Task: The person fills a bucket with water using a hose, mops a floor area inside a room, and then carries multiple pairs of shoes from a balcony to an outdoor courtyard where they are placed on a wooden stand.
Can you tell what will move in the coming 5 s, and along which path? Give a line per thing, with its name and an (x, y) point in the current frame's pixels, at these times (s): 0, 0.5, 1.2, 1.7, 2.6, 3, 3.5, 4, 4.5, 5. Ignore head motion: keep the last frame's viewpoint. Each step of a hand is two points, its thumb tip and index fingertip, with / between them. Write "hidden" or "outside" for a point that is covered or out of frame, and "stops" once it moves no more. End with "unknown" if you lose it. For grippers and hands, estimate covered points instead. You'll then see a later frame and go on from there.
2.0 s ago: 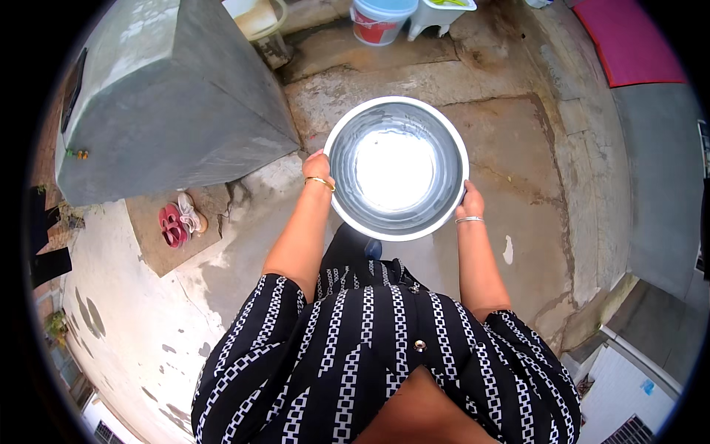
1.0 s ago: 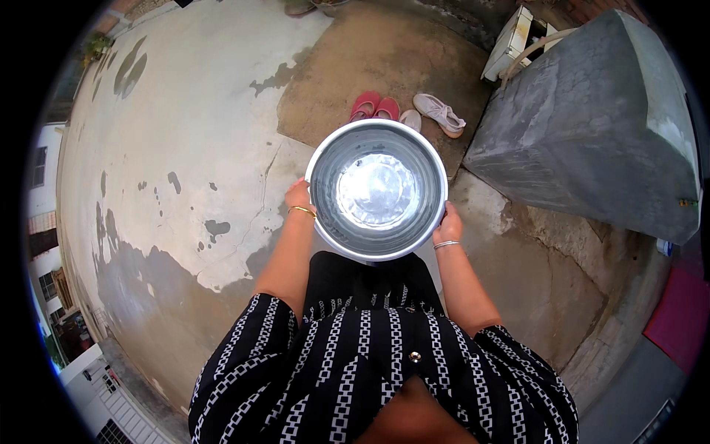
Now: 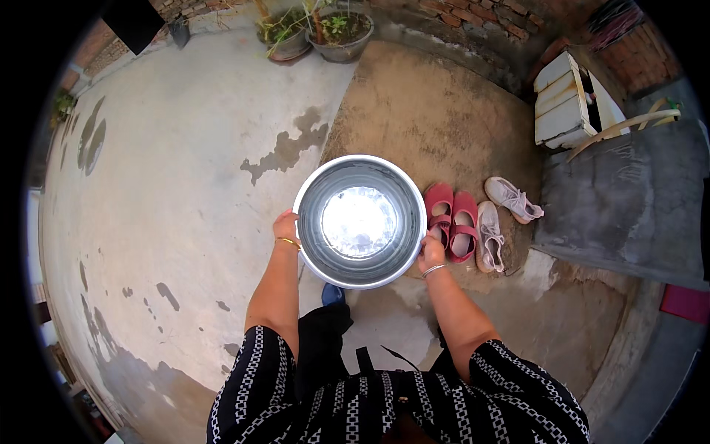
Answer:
left hand: (304, 210)/(301, 202) (316, 294)/(314, 283) (599, 427)/(597, 422) unknown
right hand: (426, 240)/(424, 225) (490, 427)/(487, 418) outside unknown

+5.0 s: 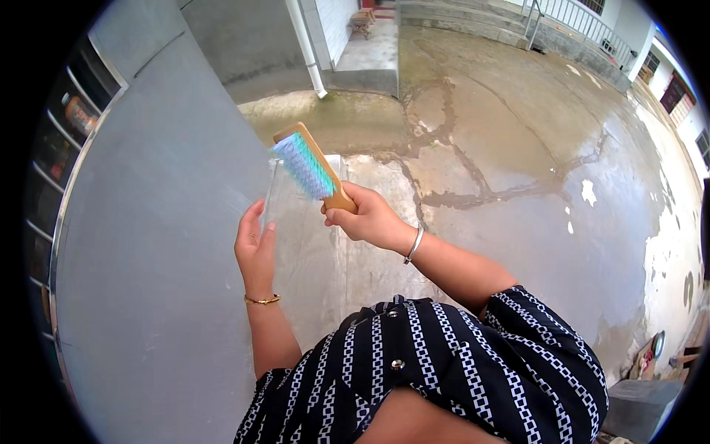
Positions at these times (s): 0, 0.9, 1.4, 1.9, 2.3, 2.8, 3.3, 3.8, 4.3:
wooden scrub brush: (316, 170) (414, 18) (418, 8) (428, 12) (414, 14) (398, 30) (392, 39) (406, 47) (418, 62)
folding stool with dark straps: (361, 26) (361, 26) (361, 26) (361, 26) (361, 26) (361, 26) (382, 74) (395, 84) (421, 110)
left hand: (267, 225)/(257, 203) (365, 28)/(370, 29) (397, 16)/(400, 16) (424, 15)/(425, 17) (412, 19)/(410, 20) (396, 37)/(391, 39) (395, 46)/(387, 47) (412, 55)/(407, 59) (436, 81)/(435, 85)
right hand: (330, 212)/(326, 200) (406, 28)/(410, 31) (418, 14)/(418, 16) (430, 18)/(427, 19) (413, 18)/(411, 20) (397, 34)/(396, 36) (395, 42)/(393, 44) (412, 50)/(406, 53) (426, 64)/(424, 71)

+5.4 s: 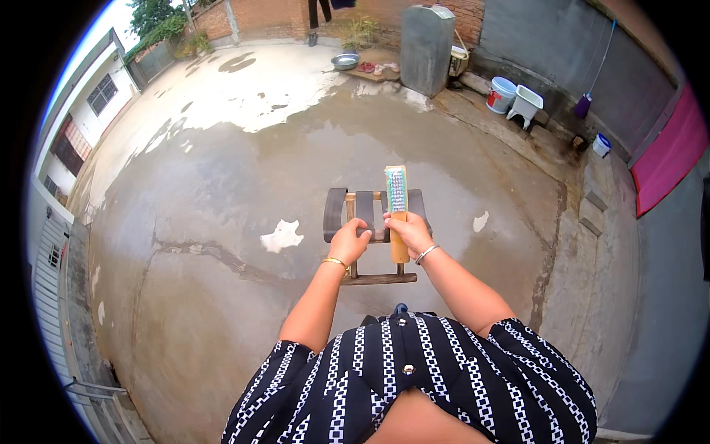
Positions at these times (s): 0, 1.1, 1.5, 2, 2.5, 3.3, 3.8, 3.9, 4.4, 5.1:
wooden scrub brush: (397, 212) (283, 105) (296, 86) (323, 85) (327, 104) (348, 58) (348, 58) (348, 58) hidden hidden
folding stool with dark straps: (374, 222) (267, 87) (284, 67) (313, 65) (322, 76) (322, 76) hidden hidden hidden hidden
left hand: (364, 236)/(359, 231) (265, 90)/(263, 92) (281, 70)/(280, 71) (309, 69)/(309, 69) (315, 91)/(317, 92) (343, 43)/(347, 41) (396, 47)/(401, 46) (409, 50)/(413, 50) (474, 60)/(478, 62) (547, 83)/(550, 86)
right hand: (385, 224)/(383, 220) (271, 82)/(271, 83) (287, 64)/(287, 64) (314, 63)/(315, 64) (321, 87)/(321, 88) (343, 35)/(345, 36) (397, 39)/(400, 41) (410, 42)/(412, 44) (478, 55)/(480, 57) (551, 80)/(551, 82)

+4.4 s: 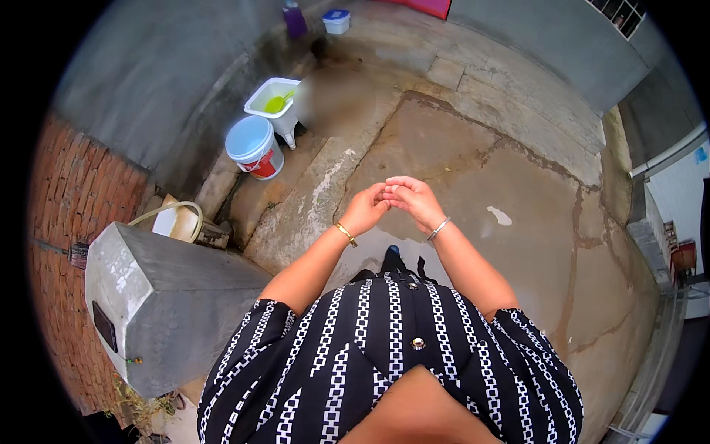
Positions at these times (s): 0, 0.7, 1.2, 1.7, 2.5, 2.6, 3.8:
blue square plastic lid: (336, 14) (336, 14) (336, 14) (336, 14) (337, 32) (337, 32) (359, 15)
left hand: (387, 207)/(391, 194) (353, 49)/(355, 47) (339, 15)/(340, 14) (332, 4)/(334, 4) (329, 33)/(329, 34) (330, 33)/(330, 34) (338, 32)/(338, 33)
right hand: (394, 189)/(387, 185) (355, 37)/(352, 40) (339, 6)/(336, 9) (338, 2)/(337, 4) (346, 25)/(347, 26) (348, 24)/(349, 26) (349, 31)/(350, 34)

